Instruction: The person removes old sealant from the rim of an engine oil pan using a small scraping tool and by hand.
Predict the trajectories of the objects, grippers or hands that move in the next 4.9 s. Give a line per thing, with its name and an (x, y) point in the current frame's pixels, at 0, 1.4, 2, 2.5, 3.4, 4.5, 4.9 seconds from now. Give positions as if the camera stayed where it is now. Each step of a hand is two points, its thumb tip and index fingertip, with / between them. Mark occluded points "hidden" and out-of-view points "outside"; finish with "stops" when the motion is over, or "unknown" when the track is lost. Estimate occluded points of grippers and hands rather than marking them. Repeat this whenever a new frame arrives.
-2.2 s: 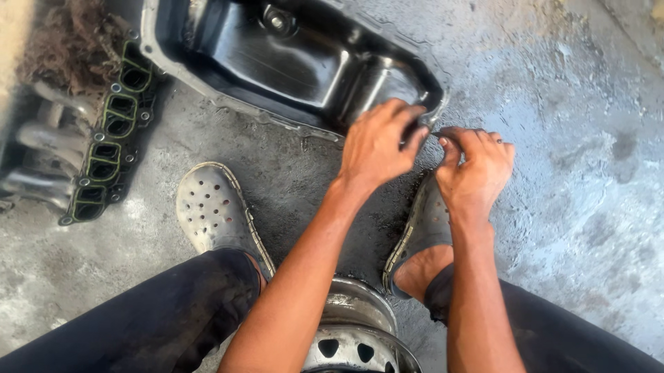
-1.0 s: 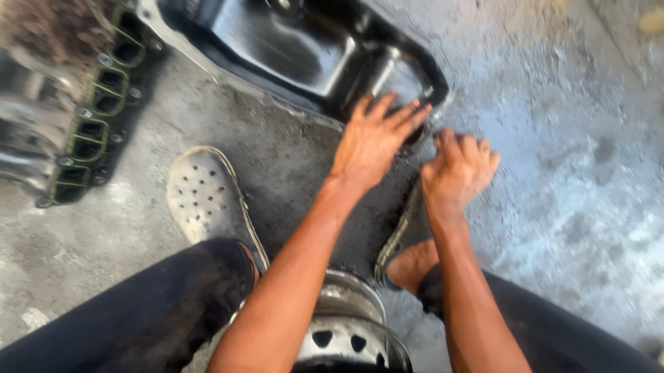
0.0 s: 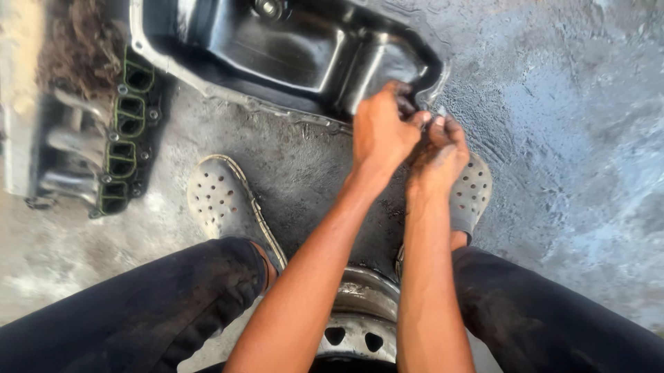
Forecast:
small flat metal scraper blade: (436, 117) (427, 124) (428, 124) (434, 119) (403, 135) (429, 163) (428, 159)
left hand: (424, 116)/(410, 92) (434, 129)/(420, 126) (420, 125)/(399, 110) (390, 158)/(378, 154) (397, 129)/(400, 132) (397, 148)/(402, 131) (392, 144)/(397, 137)
right hand: (438, 122)/(441, 111) (426, 130)/(425, 121) (428, 129)/(428, 121) (435, 125)/(437, 113) (415, 131)/(413, 126) (438, 132)/(443, 125) (440, 129)/(443, 123)

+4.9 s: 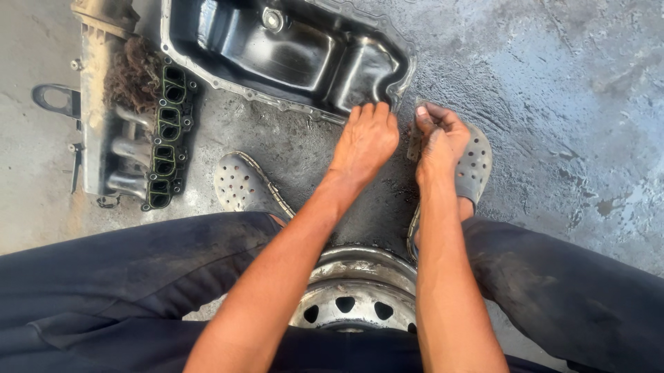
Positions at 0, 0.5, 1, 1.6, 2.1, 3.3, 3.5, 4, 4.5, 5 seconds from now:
black metal engine oil pan: (288, 54) (288, 54) (288, 54) (288, 54) (288, 54) (288, 54) (288, 54) (286, 64) (295, 64) (298, 64)
small flat metal scraper blade: (415, 140) (386, 142) (398, 137) (395, 141) (395, 135) (399, 136) (393, 133) (373, 124) (380, 122) (382, 122)
left hand: (375, 127)/(380, 121) (355, 98)/(368, 83) (387, 35)/(391, 1) (379, 122)/(380, 110) (376, 125)/(378, 113) unknown
right hand: (420, 110)/(424, 105) (393, 118)/(394, 111) (401, 117)/(403, 113) (400, 118)/(398, 113) (402, 118)/(400, 113) (405, 120)/(408, 113) (403, 122)/(406, 116) (379, 124)/(379, 115) (386, 121)/(387, 116) (388, 120)/(391, 116)

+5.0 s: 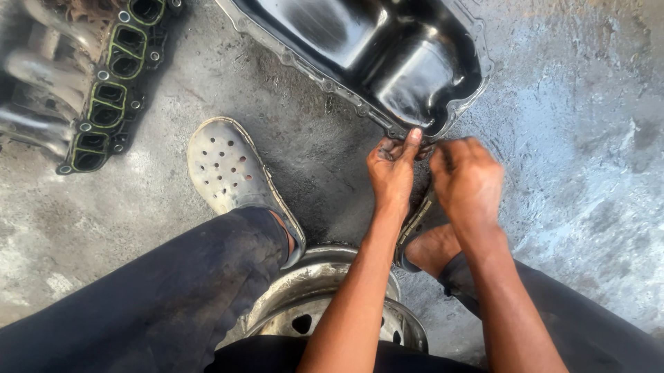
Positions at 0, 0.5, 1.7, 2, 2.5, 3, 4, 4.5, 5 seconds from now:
black metal engine oil pan: (353, 31) (351, 34) (361, 37) (362, 37) (362, 36) (363, 34) (349, 7) stops
small flat metal scraper blade: (431, 146) (428, 146) (459, 120) (456, 129) (453, 123) (446, 130) (447, 127) (438, 129) (439, 137)
left hand: (417, 133)/(416, 135) (418, 133)/(418, 136) (406, 133)/(414, 139) (407, 134)/(415, 139) (405, 137)/(411, 141) (403, 136)/(409, 140) (457, 133)/(443, 121) (457, 135)/(441, 120) (436, 115)/(417, 103)
right hand: (440, 147)/(444, 143) (439, 147)/(442, 143) (467, 122)/(468, 118) (471, 124)/(466, 118) (460, 127)/(463, 117) (457, 135)/(456, 123) (449, 132)/(447, 117) (438, 131)/(440, 115) (448, 129)/(449, 115)

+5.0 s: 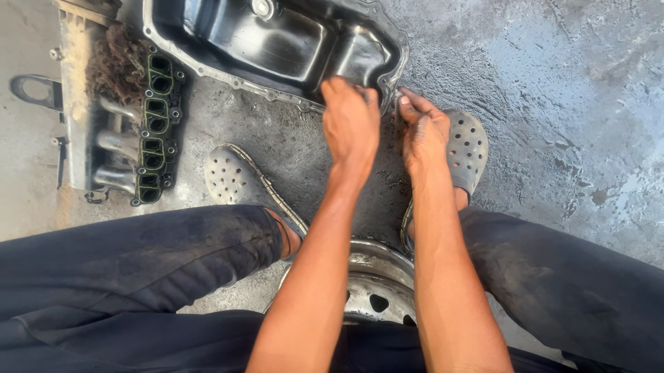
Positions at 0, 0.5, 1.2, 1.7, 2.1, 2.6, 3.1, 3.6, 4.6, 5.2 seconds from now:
small flat metal scraper blade: (398, 112) (402, 127) (387, 126) (388, 120) (388, 123) (387, 122) (388, 121) (388, 123) (365, 116) (399, 123)
left hand: (366, 92)/(349, 89) (369, 111)/(376, 91) (376, 100)/(386, 89) (371, 97)/(387, 80) (369, 102)/(388, 87) (356, 121)/(381, 105) (372, 101)/(390, 85) (372, 90)/(396, 86) (356, 110)/(366, 106) (381, 130)/(377, 107)
right hand: (402, 101)/(401, 88) (406, 111)/(412, 92) (398, 108)/(399, 94) (401, 106)/(399, 94) (401, 104)/(400, 92) (400, 105)/(400, 93) (402, 104)/(400, 92) (401, 104)/(401, 92) (382, 102)/(382, 87) (412, 105)/(412, 93)

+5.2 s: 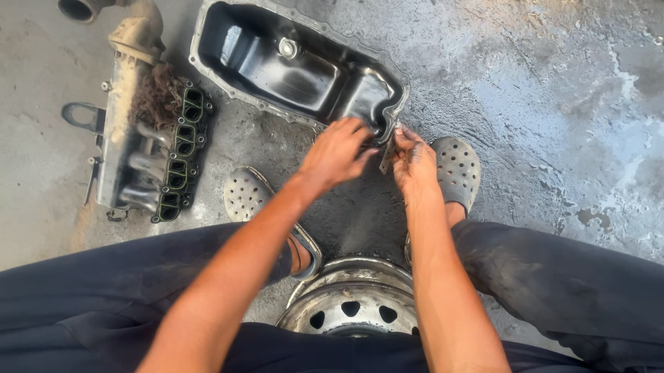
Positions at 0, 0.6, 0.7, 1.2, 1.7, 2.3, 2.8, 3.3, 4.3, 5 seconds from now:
black metal engine oil pan: (299, 75) (299, 75) (299, 75) (299, 75) (274, 82) (279, 84) (284, 87) (288, 84) (291, 85) (292, 87)
small flat metal scraper blade: (389, 151) (391, 154) (397, 141) (415, 139) (385, 118) (380, 123) (384, 132) (391, 130) (382, 132) (380, 135)
left hand: (372, 155)/(368, 136) (379, 148)/(376, 141) (373, 145)/(377, 136) (323, 134)/(334, 141) (362, 139)/(363, 145) (363, 136)/(364, 140) (369, 135)/(371, 138) stops
right hand: (400, 136)/(400, 126) (401, 136)/(399, 125) (401, 137)/(399, 126) (411, 130)/(414, 122) (388, 126)/(386, 116) (382, 129)/(381, 122) (391, 130)/(391, 124) (395, 135)/(397, 129) (385, 135)/(388, 127) (384, 138)/(387, 132)

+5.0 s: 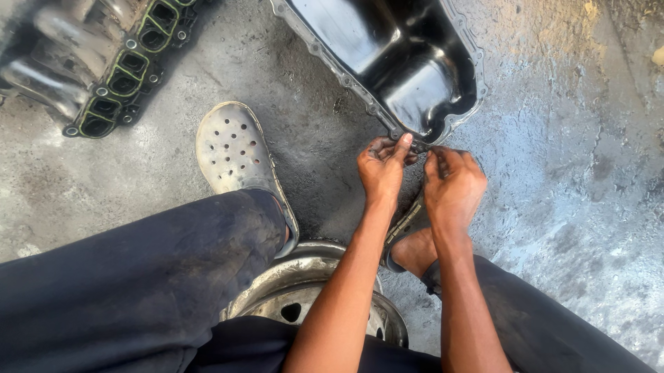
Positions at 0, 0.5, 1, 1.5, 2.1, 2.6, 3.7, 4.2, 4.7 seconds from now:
black metal engine oil pan: (380, 39) (381, 41) (368, 46) (365, 40) (367, 41) (367, 45) (374, 41) (373, 39) (374, 35)
small flat metal scraper blade: (427, 148) (430, 147) (432, 155) (432, 142) (434, 139) (423, 159) (429, 152) (418, 160) (414, 163)
left hand: (409, 137)/(406, 141) (408, 137)/(405, 140) (385, 136)/(386, 146) (373, 132)/(381, 147) (373, 132)/(379, 147) (372, 132)/(379, 147) (379, 127)/(384, 148) stops
right hand: (433, 155)/(437, 149) (431, 153)/(437, 145) (433, 157)/(437, 151) (436, 151)/(440, 146) (432, 154)/(437, 152) (424, 161)/(428, 157) (428, 162)/(434, 163) (421, 165)/(425, 164) (417, 167)/(422, 162)

